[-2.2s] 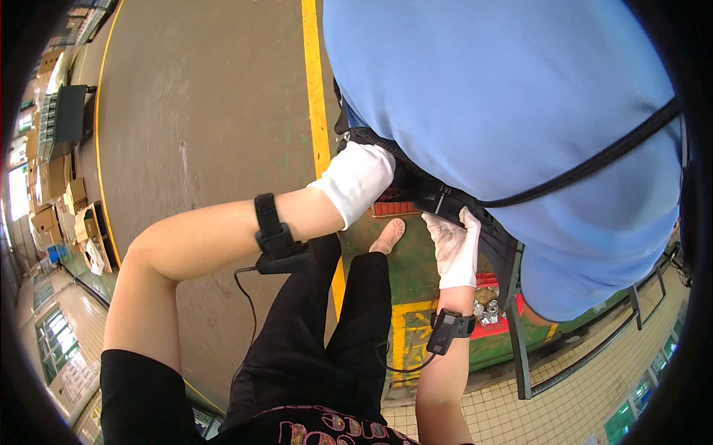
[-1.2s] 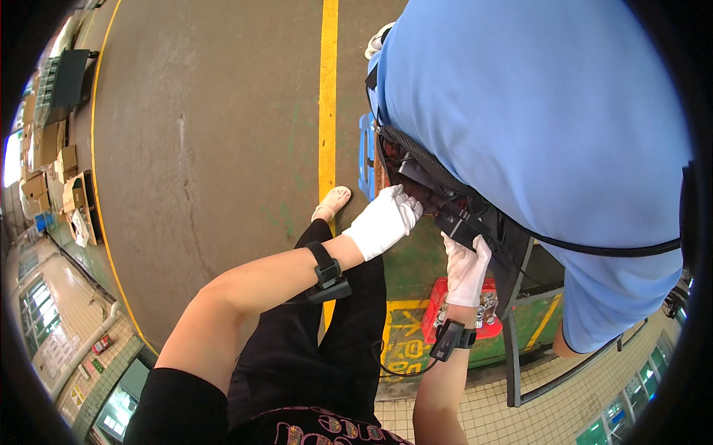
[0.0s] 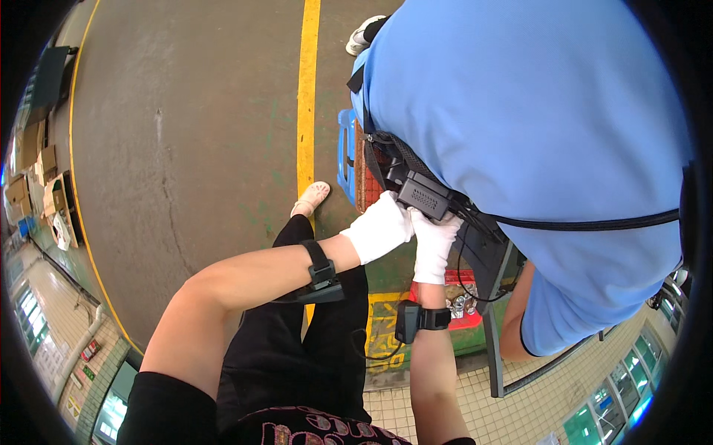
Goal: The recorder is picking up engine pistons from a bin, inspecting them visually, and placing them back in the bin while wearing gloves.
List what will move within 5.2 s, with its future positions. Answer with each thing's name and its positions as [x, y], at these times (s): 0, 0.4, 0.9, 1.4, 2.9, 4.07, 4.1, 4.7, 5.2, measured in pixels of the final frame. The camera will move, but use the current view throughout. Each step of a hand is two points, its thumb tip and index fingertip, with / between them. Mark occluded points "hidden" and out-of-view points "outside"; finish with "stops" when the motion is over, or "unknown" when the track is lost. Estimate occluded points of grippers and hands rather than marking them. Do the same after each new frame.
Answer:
black electronic device box: [426, 196] [414, 195] [418, 196] [426, 199] [439, 199] hidden hidden [421, 161] [405, 174]
left hand: [402, 224]/[395, 224] [385, 226]/[381, 222] [386, 170]/[385, 164] [369, 170]/[379, 167] [371, 172]/[375, 171] [392, 166]/[404, 147] [402, 172]/[413, 153] [407, 179]/[420, 159] [392, 190]/[410, 157]
right hand: [411, 203]/[449, 195] [405, 192]/[442, 196] [408, 192]/[442, 191] [420, 195]/[463, 192] [425, 181]/[469, 203] [473, 175]/[461, 171] [473, 173]/[461, 170] [457, 162]/[460, 147] [443, 189]/[437, 180]

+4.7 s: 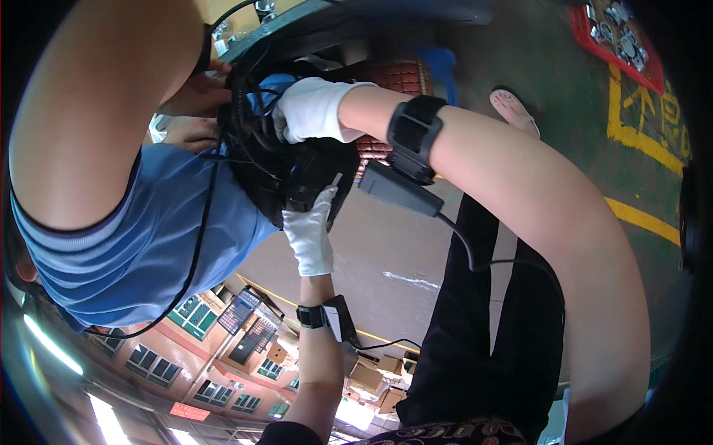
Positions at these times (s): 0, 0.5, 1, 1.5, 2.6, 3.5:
black electronic device box: [309, 181] [335, 184] [344, 193] [339, 194] [280, 173] [296, 157]
left hand: [333, 190]/[312, 175] [353, 198]/[314, 185] [356, 215]/[323, 200] [355, 213]/[315, 197] [282, 178]/[263, 180] [335, 175]/[315, 153]
right hand: [296, 135]/[285, 132] [331, 141]/[337, 135] [325, 143]/[324, 136] [286, 152]/[300, 125] [324, 146]/[329, 139] [313, 148]/[320, 142]

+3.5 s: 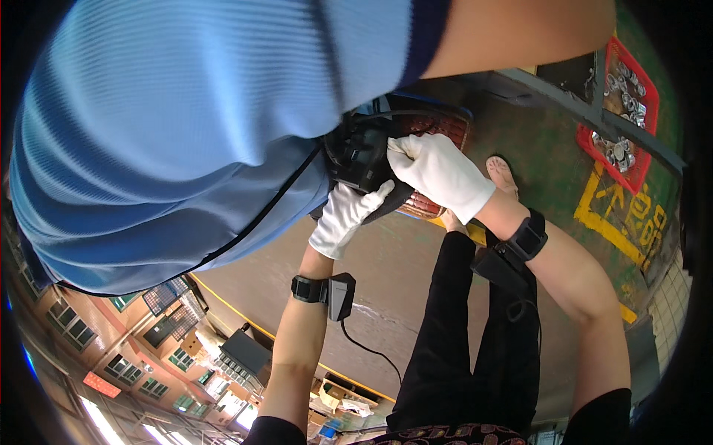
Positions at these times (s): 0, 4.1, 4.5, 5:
black electronic device box: [363, 159] [419, 159] hidden hidden
left hand: [385, 190]/[382, 164] [375, 199]/[371, 197] [371, 205]/[368, 201] [443, 342]/[419, 341]
right hand: [394, 159]/[400, 157] [416, 179]/[401, 165] [440, 238]/[422, 225] [464, 198]/[466, 194]

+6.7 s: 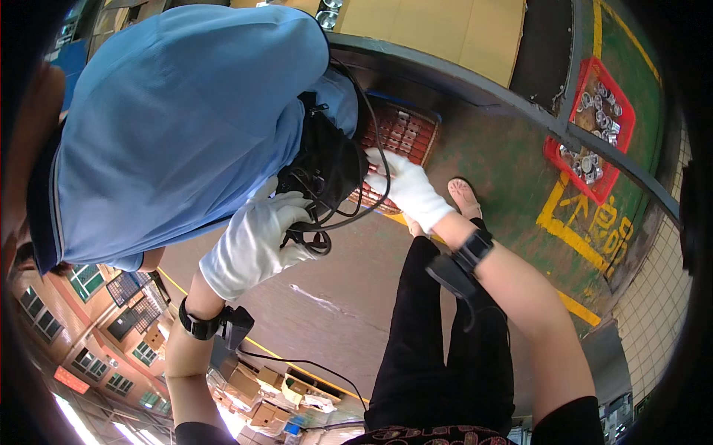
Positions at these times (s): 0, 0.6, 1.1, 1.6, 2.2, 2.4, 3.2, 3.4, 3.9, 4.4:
bundle of black cables: [310, 231] [302, 231] [302, 230] [303, 231] [313, 233] [306, 235] [300, 242] [299, 246] [318, 237] [310, 231]
left hand: [318, 260]/[306, 214] [286, 214]/[291, 198] [291, 216]/[295, 197] [291, 216]/[295, 196] [309, 228]/[312, 201] [307, 231]/[311, 202] [289, 250]/[298, 216] [286, 248]/[297, 219] [322, 255]/[315, 214] [314, 279]/[288, 259]
right hand: [369, 177]/[369, 157] [364, 178]/[366, 166] [360, 145]/[352, 142] [368, 143]/[360, 140] [409, 165]/[404, 159] [417, 179]/[414, 169] [395, 179]/[391, 178] [368, 179]/[366, 164] [375, 138]/[375, 137] [435, 217]/[432, 210]

